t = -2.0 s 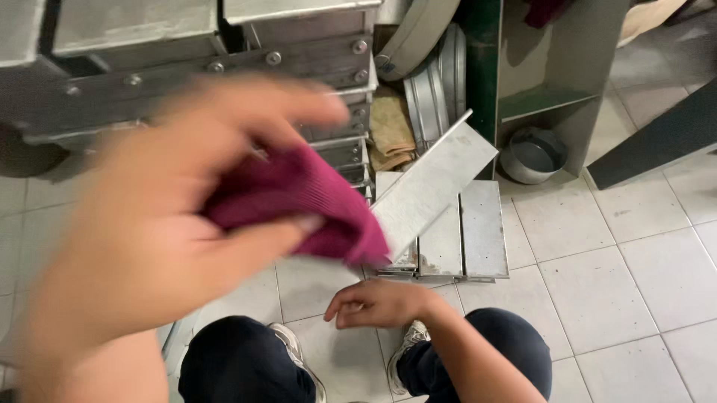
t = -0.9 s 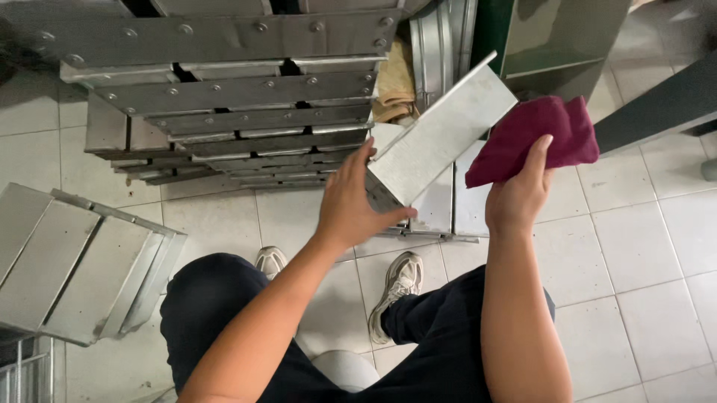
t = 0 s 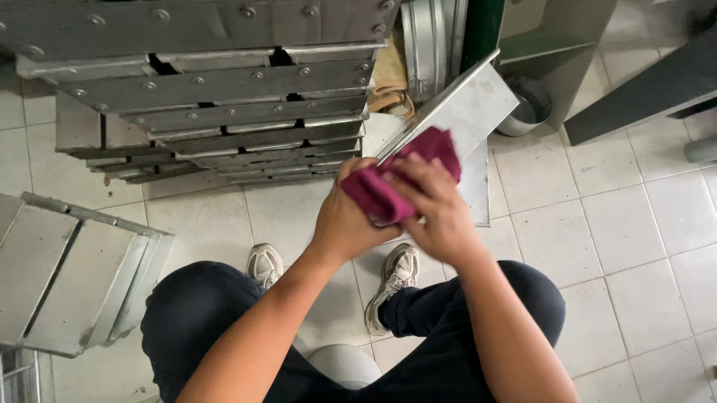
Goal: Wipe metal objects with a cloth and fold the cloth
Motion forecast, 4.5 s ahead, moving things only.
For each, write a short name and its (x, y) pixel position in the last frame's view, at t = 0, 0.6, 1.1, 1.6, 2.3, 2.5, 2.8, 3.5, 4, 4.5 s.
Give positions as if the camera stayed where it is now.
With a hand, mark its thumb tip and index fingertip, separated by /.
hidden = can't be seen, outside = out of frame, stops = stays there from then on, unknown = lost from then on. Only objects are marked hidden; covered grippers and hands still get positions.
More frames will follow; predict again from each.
maroon cloth: (403, 174) (436, 143) (540, 129) (549, 144) (634, 209) (615, 272) (603, 286) (414, 251) (412, 197) (467, 166)
metal three-section loaf pan: (448, 134) (437, 145) (438, 182) (442, 191) (478, 196) (461, 222) (443, 227) (361, 251) (377, 258) (381, 242)
left hand: (406, 237)/(378, 171) (410, 234)/(382, 172) (448, 273)/(433, 229) (437, 275)/(447, 247) (378, 221)/(381, 220) (389, 228)/(376, 224) (376, 255)/(355, 228) (318, 279)/(268, 237) (332, 282)/(282, 235) (308, 247)/(280, 218)
right hand: (399, 214)/(391, 185) (434, 178)/(425, 143) (526, 147)/(544, 137) (511, 171)/(541, 153) (584, 225)/(592, 224) (562, 266)/(555, 260) (552, 286)/(559, 271) (405, 286)/(403, 251) (396, 231)/(398, 194) (457, 177)/(458, 178)

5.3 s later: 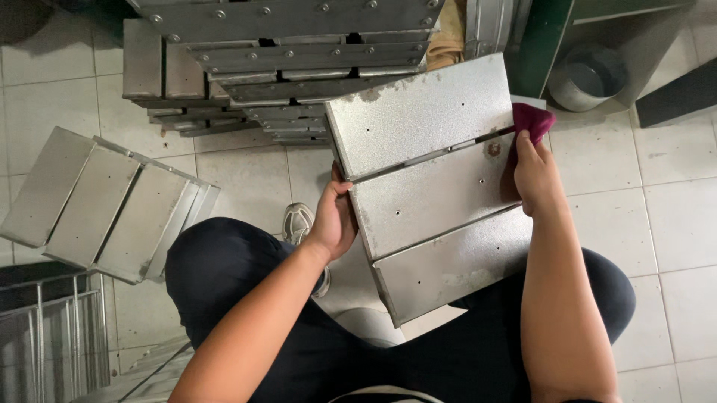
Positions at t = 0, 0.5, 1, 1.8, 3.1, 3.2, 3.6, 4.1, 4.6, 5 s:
maroon cloth: (532, 121) (514, 102) (467, 68) (462, 150) (417, 207) (435, 223) (419, 232) (425, 240) (396, 129) (407, 139)
metal three-section loaf pan: (432, 190) (428, 183) (436, 185) (431, 181) (431, 175) (431, 177) (432, 174) (431, 170) (435, 177) (435, 180)
left hand: (351, 189)/(353, 168) (381, 213)/(333, 156) (381, 216)/(334, 158) (388, 218)/(338, 155) (380, 210)/(336, 149) (381, 211)/(338, 151) (383, 206)/(337, 152) (376, 205)/(335, 155) (382, 208)/(341, 154) (383, 210)/(334, 151)
right hand: (526, 140)/(520, 140) (495, 130)/(508, 126) (433, 106)/(435, 110) (435, 186)/(451, 143) (390, 256)/(391, 218) (405, 265)/(418, 220) (378, 276)/(385, 233) (388, 286)/(400, 242) (365, 178)/(357, 144) (372, 180)/(360, 150)

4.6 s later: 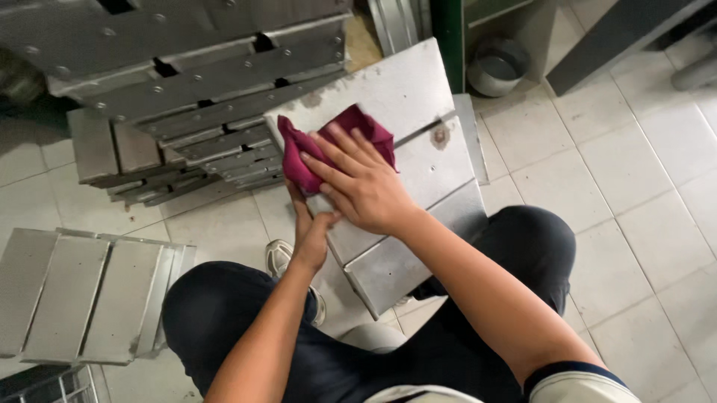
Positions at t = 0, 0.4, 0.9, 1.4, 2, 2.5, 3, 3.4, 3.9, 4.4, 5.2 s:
maroon cloth: (330, 146) (340, 151) (369, 201) (364, 212) (365, 280) (374, 294) (379, 302) (443, 197) (476, 126) (398, 74) (407, 119)
metal three-section loaf pan: (381, 179) (380, 181) (375, 178) (376, 177) (373, 174) (369, 179) (371, 186) (369, 185) (373, 185) (376, 183) (399, 170)
left hand: (342, 218)/(295, 181) (342, 220)/(287, 180) (336, 206)/(285, 174) (333, 203)/(285, 176) (320, 201)/(283, 176) (317, 198)/(280, 179) (318, 201)/(282, 181) (329, 200)/(283, 182) (332, 200)/(285, 179) (338, 208)/(284, 174) (379, 249)/(322, 182)
right hand: (315, 194)/(300, 166) (320, 193)/(303, 170) (352, 238)/(340, 218) (340, 243)/(333, 221) (372, 294)/(368, 280) (383, 312)/(380, 308) (381, 319)/(381, 317) (503, 177)/(480, 176) (465, 139)/(456, 128) (374, 109)/(380, 80) (427, 149)/(430, 156)

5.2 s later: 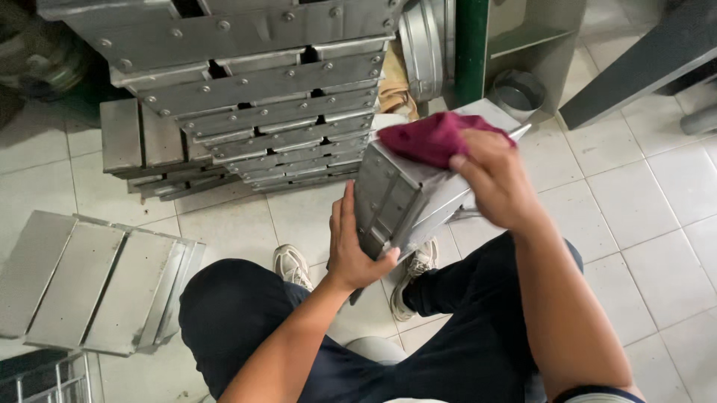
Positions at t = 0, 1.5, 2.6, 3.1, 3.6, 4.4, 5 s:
maroon cloth: (437, 137) (527, 109) (511, 148) (480, 160) (471, 162) (494, 127) (416, 135)
metal three-section loaf pan: (423, 185) (389, 181) (377, 150) (390, 166) (401, 189) (383, 169) (384, 178)
left hand: (398, 259)/(349, 189) (323, 237)/(291, 188) (273, 191)/(298, 166) (316, 194)/(263, 151) (361, 235)/(330, 162) (354, 219)/(312, 158) (363, 227)/(329, 169)
right hand: (453, 166)/(455, 174) (515, 150)/(508, 125) (467, 223)/(494, 153) (458, 226)/(487, 183) (465, 229)/(484, 165) (510, 136)/(506, 124) (421, 162)/(414, 135)

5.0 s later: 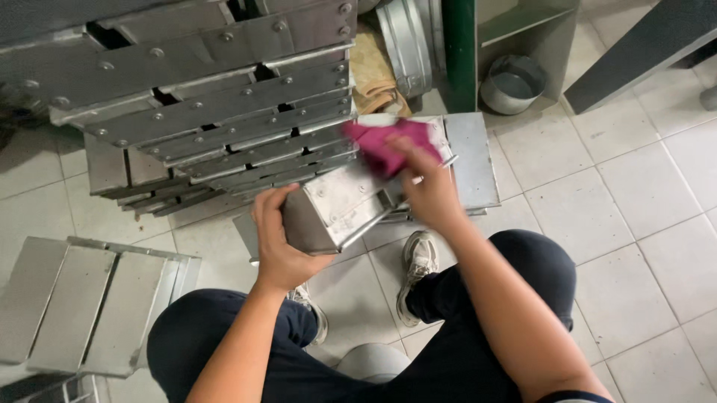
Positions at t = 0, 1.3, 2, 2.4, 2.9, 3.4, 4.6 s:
maroon cloth: (392, 146) (328, 208) (394, 160) (392, 169) (387, 184) (379, 210) (437, 229)
metal three-section loaf pan: (358, 196) (370, 248) (361, 254) (363, 258) (363, 258) (365, 260) (374, 260)
left hand: (340, 249)/(295, 193) (375, 315)/(407, 304) (399, 318)/(412, 320) (404, 324)/(417, 321) (396, 322)/(416, 317) (397, 320)/(414, 314) (400, 329)/(422, 328)
right hand: (401, 174)/(390, 146) (339, 241)/(322, 228) (402, 175)/(400, 178) (398, 184)/(397, 180) (390, 200)/(386, 201) (383, 244)/(367, 221) (441, 249)/(443, 245)

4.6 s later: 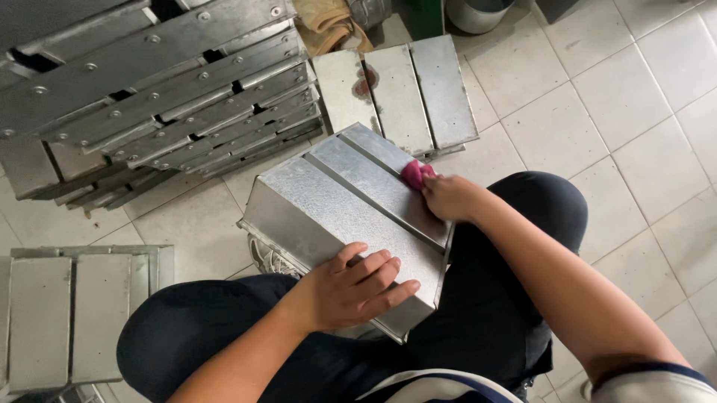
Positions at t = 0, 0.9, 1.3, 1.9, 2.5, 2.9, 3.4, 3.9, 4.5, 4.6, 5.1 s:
maroon cloth: (417, 175) (461, 78) (556, 48) (531, 21) (517, 15) (434, 27) (532, 63) (528, 55) (532, 10) (487, 43) (423, 67)
metal three-section loaf pan: (353, 224) (368, 194) (401, 122) (443, 75) (432, 70) (439, 70) (444, 63) (418, 73) (430, 91) (426, 104) (402, 102)
left hand: (392, 292)/(415, 288) (407, 237)/(439, 206) (455, 163)/(480, 75) (403, 129)/(382, 36) (373, 107)/(349, 52) (369, 110)/(349, 54) (409, 109)/(401, 26) (461, 111)/(443, 25) (382, 167)/(325, 106) (384, 173)/(331, 111) (364, 154)/(306, 85)
right hand: (424, 196)/(425, 190) (498, 64)/(476, 45) (594, 54)/(589, 29) (532, 59)/(528, 43) (482, 48)/(481, 28) (420, 75)/(408, 54) (555, 55)/(550, 46) (555, 58)/(548, 49) (539, 46)/(531, 34) (485, 78)/(479, 61) (426, 98)/(423, 98)

